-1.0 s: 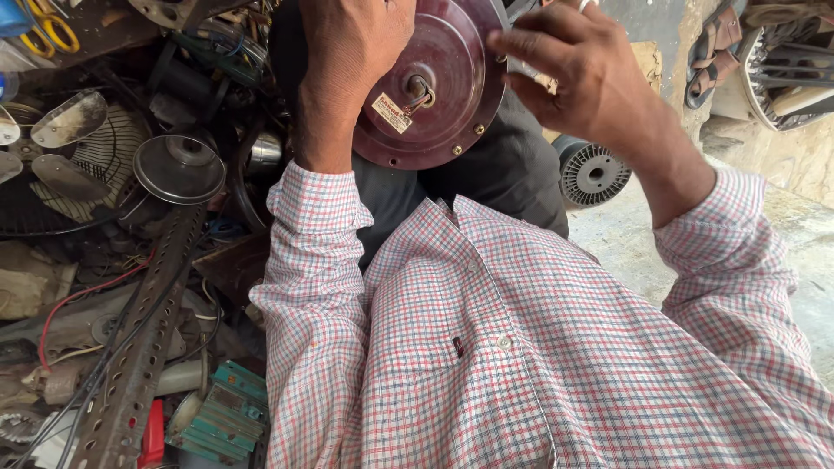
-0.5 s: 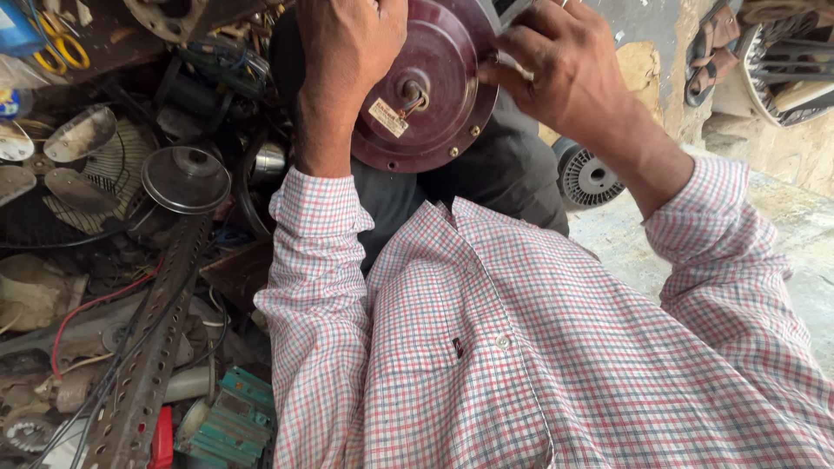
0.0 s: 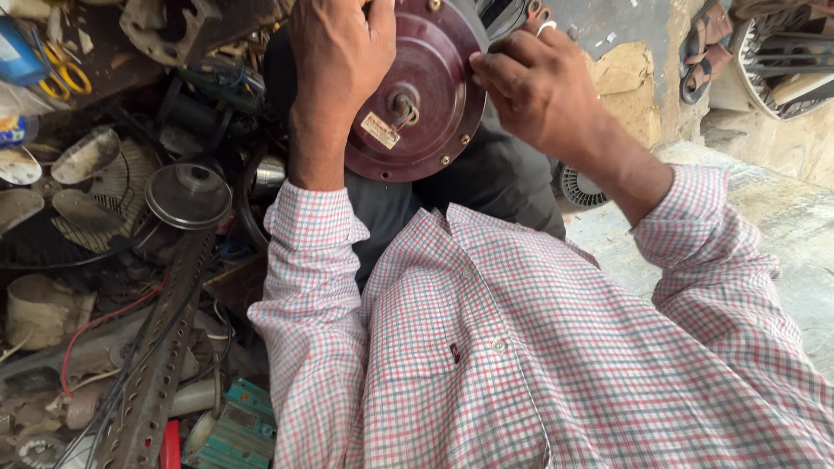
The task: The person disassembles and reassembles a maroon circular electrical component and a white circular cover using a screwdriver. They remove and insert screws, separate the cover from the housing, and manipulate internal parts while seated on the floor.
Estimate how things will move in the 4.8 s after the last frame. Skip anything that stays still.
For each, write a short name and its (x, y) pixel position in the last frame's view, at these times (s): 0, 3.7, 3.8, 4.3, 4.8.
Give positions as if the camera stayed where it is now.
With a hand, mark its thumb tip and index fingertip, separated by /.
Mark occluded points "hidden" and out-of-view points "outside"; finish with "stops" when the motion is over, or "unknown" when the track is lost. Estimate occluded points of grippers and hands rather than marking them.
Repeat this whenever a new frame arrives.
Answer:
maroon circular fan motor housing: (409, 91) (397, 123) (405, 124) (413, 123) (425, 125)
right hand: (482, 80)/(479, 67) (455, 117)/(468, 95) (457, 113)/(477, 93) (458, 103)/(480, 87) (469, 111)/(488, 94)

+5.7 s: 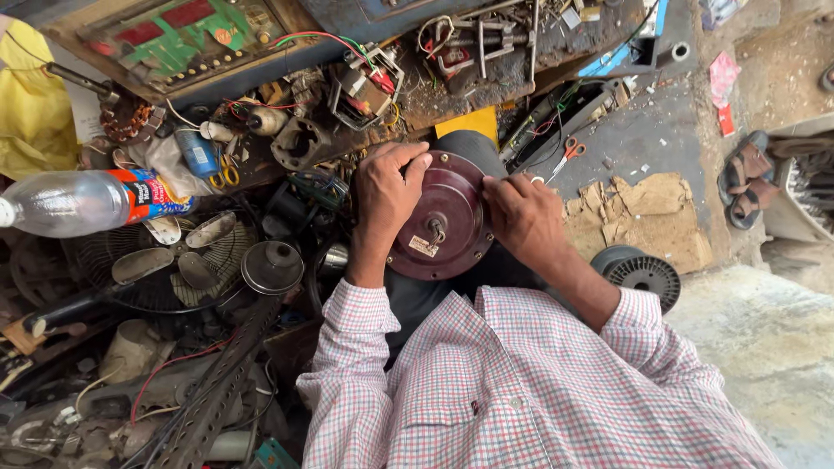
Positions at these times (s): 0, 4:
maroon circular fan motor housing: (438, 216) (432, 195)
left hand: (425, 156)/(422, 145) (376, 170)/(374, 174)

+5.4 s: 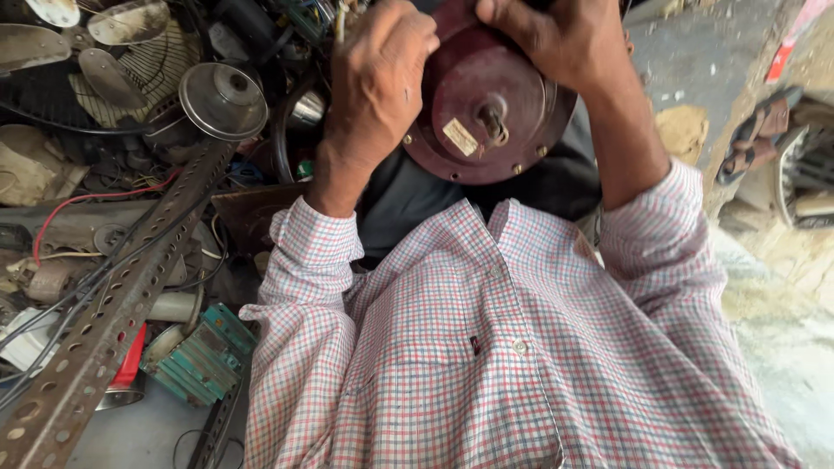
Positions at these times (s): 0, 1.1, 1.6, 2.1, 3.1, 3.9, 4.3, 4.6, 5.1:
maroon circular fan motor housing: (487, 94) (473, 102) (471, 107) (478, 97) (547, 81) (539, 88) (528, 93) (545, 95) (531, 118)
small brass screw: hidden hidden hidden (375, 88) hidden (437, 37) (455, 4) hidden hidden
left hand: (434, 29)/(428, 25) (433, 36)/(428, 24) (432, 38)/(419, 34) (374, 80)/(365, 66) (485, 61)/(479, 18) (461, 72)/(459, 36) (461, 11)/outside (551, 27)/outside (533, 50)/(557, 21)
right hand: (496, 12)/(506, 10) (481, 14)/(488, 14) (487, 19)/(492, 18) (520, 12)/(529, 13) (598, 42)/(601, 30) (594, 48)/(600, 36) (590, 53)/(596, 38) (580, 58)/(591, 48) (569, 70)/(580, 57)

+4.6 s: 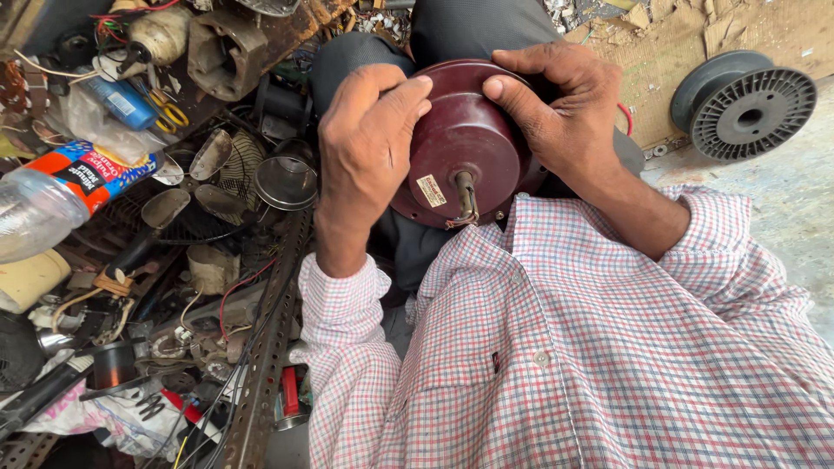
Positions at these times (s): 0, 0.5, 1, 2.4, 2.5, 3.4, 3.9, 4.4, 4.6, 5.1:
maroon circular fan motor housing: (461, 146) (466, 161) (463, 164) (451, 171) (451, 171) (451, 169) (443, 176) stops
left hand: (429, 100)/(423, 76) (433, 113)/(435, 88) (425, 105)/(429, 89) (424, 112)/(416, 98) (421, 107)/(411, 97) (421, 112)/(416, 97) (409, 101)/(405, 99) (413, 115)/(411, 109) (412, 111)/(406, 103) (412, 118)/(401, 107)
right hand: (492, 85)/(502, 66) (490, 96)/(499, 75) (489, 103)/(498, 76) (480, 105)/(487, 83) (479, 106)/(486, 83) (477, 96)/(486, 73) (459, 108)/(468, 78) (459, 108)/(469, 80) stops

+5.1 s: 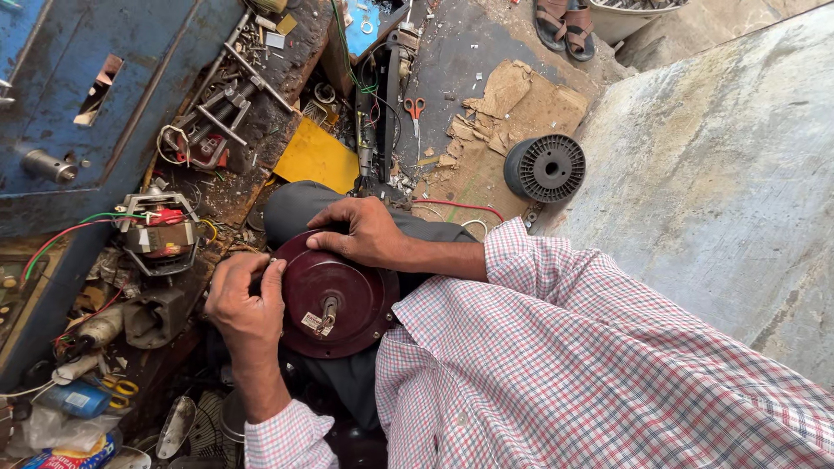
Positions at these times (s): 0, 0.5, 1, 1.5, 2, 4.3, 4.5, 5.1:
maroon circular fan motor housing: (332, 294) (326, 291) (322, 289) (312, 293) stops
white circular Flexo cover: hidden hidden hidden hidden hidden hidden (538, 28) (409, 274)
left hand: (277, 261)/(263, 257) (273, 256)/(258, 250) (267, 257)/(262, 247) (257, 259)/(242, 257) (254, 263)/(245, 258) (166, 362)/(154, 348) (179, 382)/(149, 359) (406, 315)/(328, 282)
right hand: (313, 244)/(314, 225) (307, 239)/(310, 220) (302, 237)/(302, 221) (292, 243)/(293, 225) (293, 246)/(296, 229) unknown

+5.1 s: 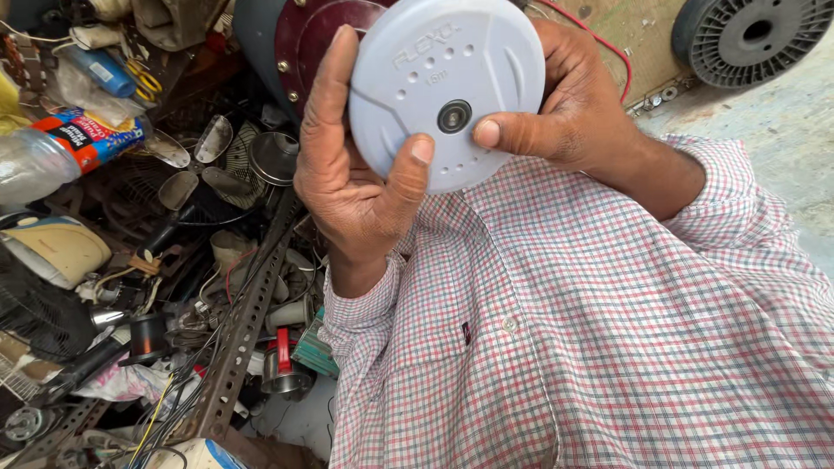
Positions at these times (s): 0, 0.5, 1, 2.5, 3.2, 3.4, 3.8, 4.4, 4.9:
white circular Flexo cover: (447, 94) (481, 61) outside outside outside outside outside (441, 36) (450, 126)
left hand: (422, 139)/(345, 58) (431, 145)/(361, 63) (342, 216)/(327, 186) (411, 229)/(412, 226) (312, 161)/(289, 151) (231, 21)/(187, 1) (377, 21)/outside (400, 73)/outside (418, 160)/(371, 99)
right hand: (479, 139)/(467, 75) (488, 91)/(500, 0) outside outside (531, 25)/outside outside (446, 7)/outside (459, 60)/outside (476, 151)/(458, 85)

